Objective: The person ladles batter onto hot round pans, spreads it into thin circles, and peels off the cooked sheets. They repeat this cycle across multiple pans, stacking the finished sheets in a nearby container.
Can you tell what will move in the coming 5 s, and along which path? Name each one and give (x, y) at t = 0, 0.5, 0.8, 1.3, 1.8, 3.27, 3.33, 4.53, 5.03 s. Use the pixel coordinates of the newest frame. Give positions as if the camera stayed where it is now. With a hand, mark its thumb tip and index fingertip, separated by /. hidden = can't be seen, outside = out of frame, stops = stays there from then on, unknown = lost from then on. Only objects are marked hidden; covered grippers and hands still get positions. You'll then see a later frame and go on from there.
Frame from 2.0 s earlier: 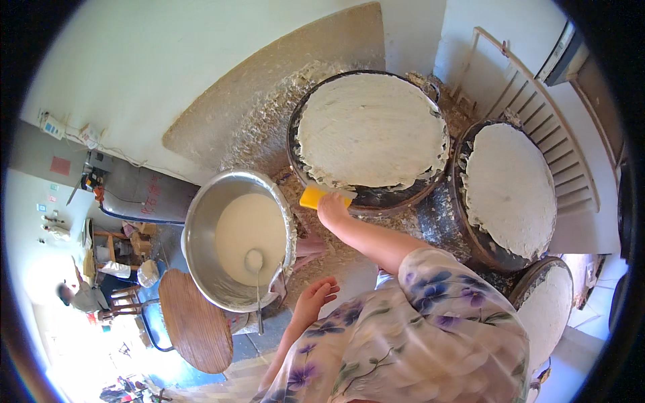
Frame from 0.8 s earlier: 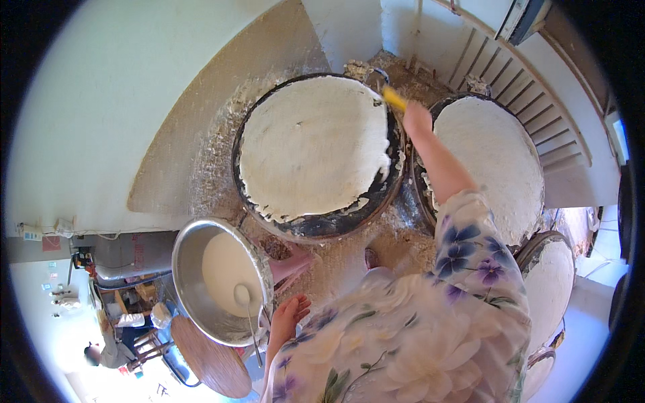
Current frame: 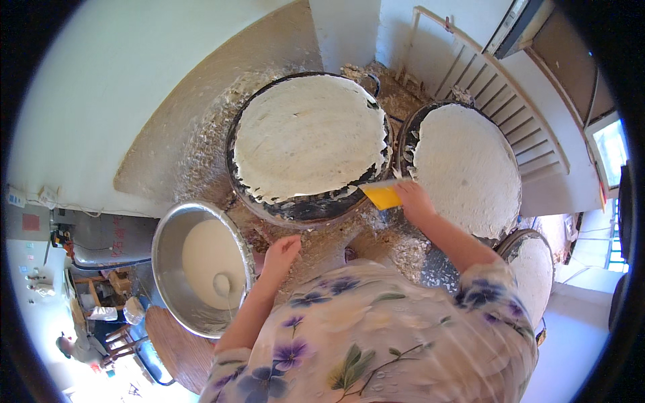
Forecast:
yellow plastic scraper: (383, 193) (395, 187) (416, 174) (403, 222) (405, 246) outside outside outside (328, 375)
thin round cooked sheet: (308, 136) (309, 135) (310, 134) (288, 77) (299, 81) outside outside outside hidden
left hand: (300, 244)/(300, 241) (318, 189)/(319, 181) (315, 183)/(314, 179) (240, 92)/(230, 93) (283, 124)/(279, 120) outside outside outside (343, 389)/(349, 379)
right hand: (405, 201)/(397, 188) (386, 195)/(389, 191) (405, 191)/(408, 184) (395, 237)/(397, 227) (396, 261)/(398, 253) outside outside outside (343, 389)/(340, 384)

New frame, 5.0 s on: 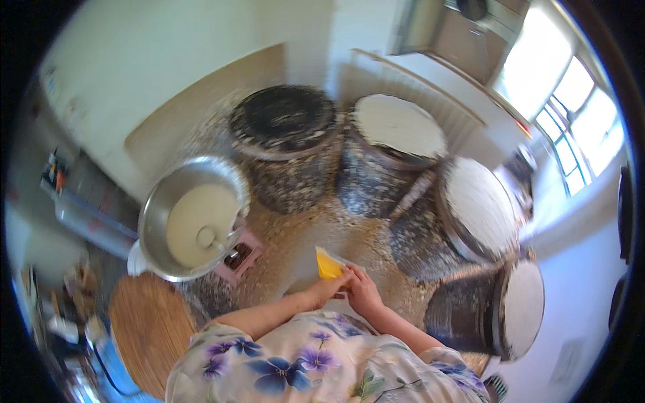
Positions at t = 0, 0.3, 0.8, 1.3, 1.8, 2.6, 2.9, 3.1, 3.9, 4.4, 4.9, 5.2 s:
yellow plastic scraper: (330, 265) (247, 253) (229, 252) (222, 269) (221, 278) (229, 245) (217, 248) (197, 248) (261, 164) (273, 138) (209, 201) (201, 254)
metal ladle: (210, 239) (210, 239) (210, 239) (210, 239) (212, 247) (225, 211) (208, 214) (191, 210) (275, 127) (288, 99) (208, 174) (189, 236)
metal batter spreader with wooden handle: (238, 224) (238, 224) (230, 223) (222, 196) (221, 209) (231, 197) (243, 200) (244, 200) (306, 119) (312, 139) (319, 142) (289, 149)
left hand: (352, 274)/(354, 276) (244, 257)/(251, 257) (223, 253)/(233, 250) (226, 270)/(228, 273) (225, 279)/(223, 292) (230, 247)/(234, 249) (218, 251)/(220, 252) (199, 249)/(201, 251) (260, 170)/(254, 174) (272, 142)/(274, 145) (212, 202)/(216, 205) (204, 254)/(203, 264)
right hand: (351, 288)/(346, 273) (275, 233)/(274, 222) (249, 223)/(242, 216) (240, 200)/(231, 198) (237, 212)/(230, 211) (258, 209)/(251, 191) (278, 212)/(275, 186) (278, 219)/(281, 208) (315, 149)/(317, 150) (327, 159)/(325, 153) (336, 173)/(331, 164) (318, 164)/(310, 158)

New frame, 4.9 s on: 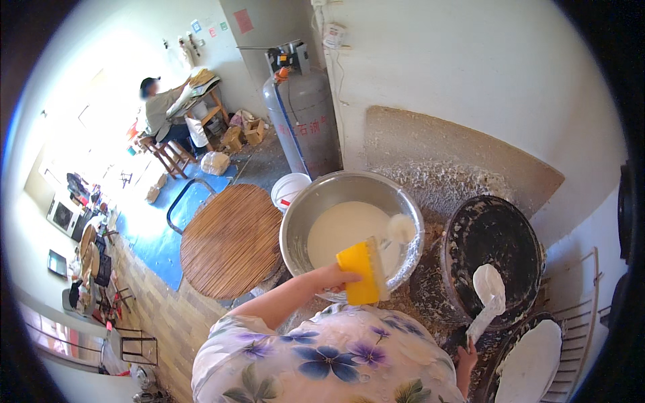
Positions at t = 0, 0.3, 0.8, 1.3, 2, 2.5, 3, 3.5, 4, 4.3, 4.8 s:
yellow plastic scraper: (362, 271) (316, 276) (305, 282) (299, 268) (310, 275) (311, 281) (313, 281) (321, 270) (323, 268) (327, 264) (329, 264)
metal ladle: (399, 231) (334, 241) (324, 255) (329, 252) (329, 255) (330, 253) (334, 260) (345, 243) (348, 242) stops
metal batter spreader with wooden handle: (485, 318) (467, 291) (469, 300) (492, 320) (494, 304) (508, 319) (486, 274) (471, 260) (519, 307) (467, 250) (526, 303)
left hand: (360, 278)/(362, 279) (317, 281)/(309, 280) (304, 288)/(296, 286) (296, 273)/(290, 271) (306, 276)/(304, 281) (312, 282)/(312, 287) (311, 277)/(312, 282) (318, 269)/(318, 270) (321, 267)/(321, 268) (325, 262)/(325, 264) (327, 263)/(326, 265)
right hand: (458, 351)/(467, 340) (462, 328)/(466, 316) (455, 323)/(465, 313) (469, 336)/(477, 331) (466, 322)/(476, 317) (488, 343)/(496, 337) (486, 314)/(483, 302) (461, 295)/(466, 282) (499, 323)/(505, 319) (467, 283)/(470, 275) (504, 319)/(511, 314)

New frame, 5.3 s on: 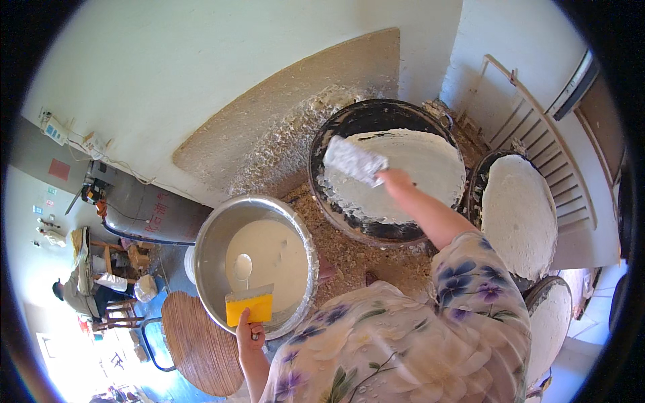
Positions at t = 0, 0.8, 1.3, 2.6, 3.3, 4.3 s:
yellow plastic scraper: (249, 306) (250, 303) (251, 309) (244, 298) (261, 330) (278, 338)
metal ladle: (244, 268) (244, 267) (244, 275) (242, 265) (257, 285) (260, 310)
metal batter spreader with wooden handle: (356, 161) (345, 164) (428, 136) (470, 168) (356, 111) (304, 308)
left hand: (247, 309)/(249, 309) (247, 306)/(249, 306) (248, 311)/(250, 312) (242, 301)/(244, 302) (259, 331)/(261, 333) (279, 337)/(284, 339)
right hand: (380, 180)/(382, 180) (376, 182)/(368, 178) (429, 160)/(428, 157) (470, 200)/(469, 194) (367, 123)/(369, 123) (317, 301)/(314, 305)

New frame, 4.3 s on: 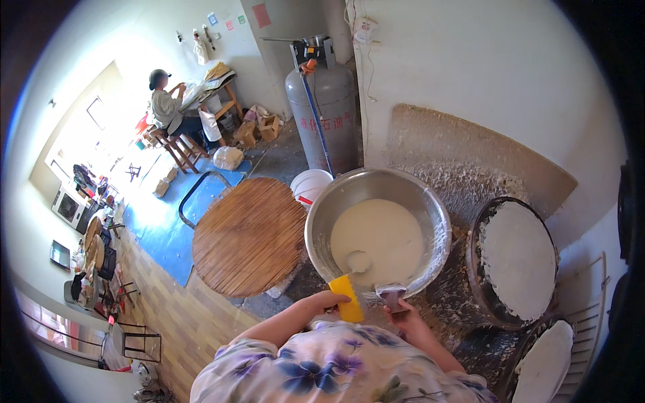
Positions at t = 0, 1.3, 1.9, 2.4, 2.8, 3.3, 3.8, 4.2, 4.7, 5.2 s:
yellow plastic scraper: (347, 298) (485, 351) (502, 379) outside outside outside outside outside outside outside
thin round cooked sheet: (544, 363) (544, 363) (544, 363) (544, 363) (544, 363) (531, 367) (534, 370) (556, 389) hidden outside
left hand: (350, 298)/(348, 303) (486, 354)/(482, 349) (468, 346)/(464, 349) (472, 338)/(467, 343) (520, 339)/(515, 338) (535, 316)/(531, 313) (540, 320)/(538, 315) (569, 358)/(570, 353) unknown
right hand: (400, 301)/(391, 302) (463, 381)/(490, 366) (495, 387)/(501, 386) outside outside outside outside outside outside outside

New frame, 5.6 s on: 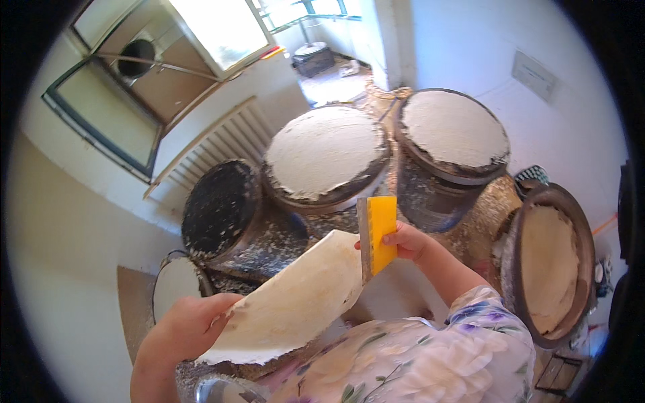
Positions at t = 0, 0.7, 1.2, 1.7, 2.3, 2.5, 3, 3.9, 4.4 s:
yellow plastic scraper: (378, 235) (615, 282) (536, 306) (469, 264) (260, 397) outside outside outside outside
metal ladle: outside outside outside outside outside outside outside outside (257, 394)
metal batter spreader with wooden handle: hidden hidden hidden hidden (248, 402) (248, 402) (252, 398) outside (239, 392)
thin round cooked sheet: (292, 300) (572, 226) (549, 258) (549, 258) hidden hidden hidden hidden hidden
left hand: (230, 314)/(241, 299) (555, 219)/(557, 215) (471, 278)/(471, 271) (418, 316)/(412, 308) (269, 398)/(271, 391) outside outside outside outside

